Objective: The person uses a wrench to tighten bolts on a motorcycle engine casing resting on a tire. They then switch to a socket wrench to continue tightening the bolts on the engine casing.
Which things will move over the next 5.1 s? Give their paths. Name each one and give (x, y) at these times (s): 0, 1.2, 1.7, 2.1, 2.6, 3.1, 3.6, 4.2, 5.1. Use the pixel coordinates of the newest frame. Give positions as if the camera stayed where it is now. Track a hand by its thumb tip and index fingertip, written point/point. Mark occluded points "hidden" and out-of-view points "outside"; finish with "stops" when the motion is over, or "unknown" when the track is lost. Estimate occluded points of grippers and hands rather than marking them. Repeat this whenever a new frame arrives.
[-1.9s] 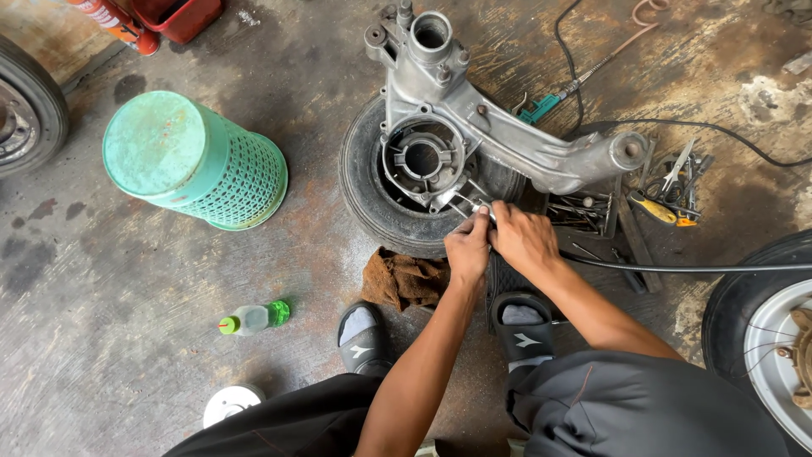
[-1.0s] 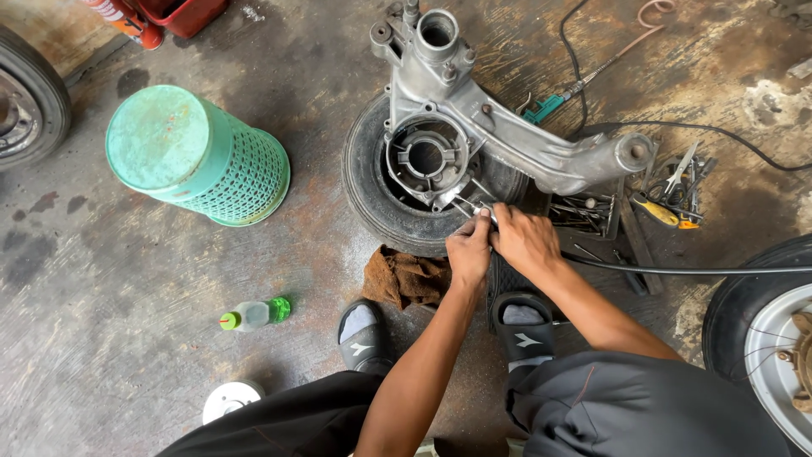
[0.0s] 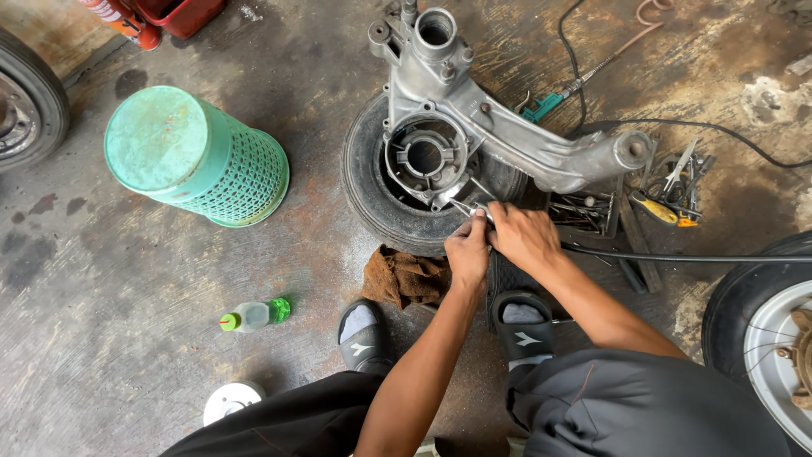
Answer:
left hand: (485, 209)/(494, 227) (484, 209)/(494, 227) (482, 207)/(491, 222) (483, 204)/(490, 213) (483, 202)/(492, 214) (483, 203)/(492, 215) (485, 203)/(492, 212) stops

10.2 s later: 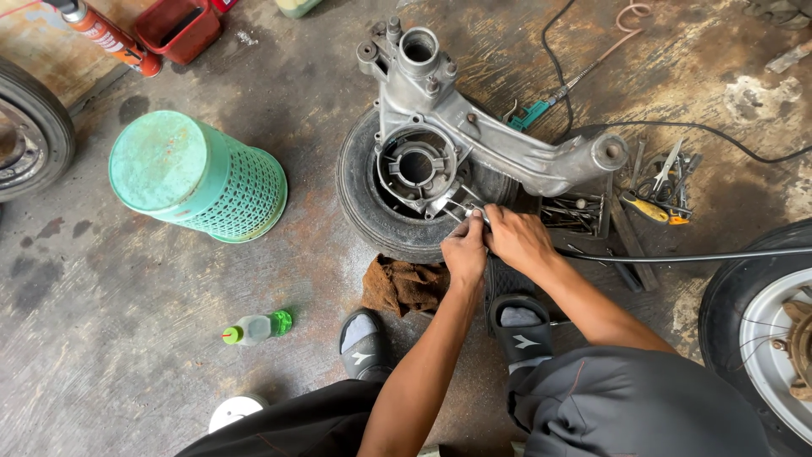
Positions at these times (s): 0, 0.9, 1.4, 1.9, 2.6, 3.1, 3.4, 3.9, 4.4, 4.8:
silver engine casing: (454, 127) (454, 127) (454, 127) (454, 127) (454, 127) (454, 127) (454, 127) (448, 123) (451, 118) (436, 118)
silver rotary grinder handpiece with black flexible shaft: (483, 216) (485, 214) (488, 211) (490, 209) (487, 209) (499, 212) (495, 213) (499, 202) (528, 163) (533, 142)
left hand: (481, 211)/(488, 221) (483, 211)/(486, 218) (485, 208)/(483, 214) (486, 204)/(483, 211) (488, 203)/(486, 211) (495, 205)/(492, 212) (488, 209)/(489, 215) (373, 137)/(362, 150) (396, 158)/(384, 172) (393, 177)/(385, 189)
right hand: (493, 235)/(493, 215) (493, 235)/(494, 214) (494, 229)/(495, 211) (495, 225)/(499, 208) (493, 225)/(498, 207) (499, 226)/(506, 215) (495, 228)/(505, 218) (490, 212)/(507, 205) (520, 171)/(538, 169) (527, 153)/(541, 151)

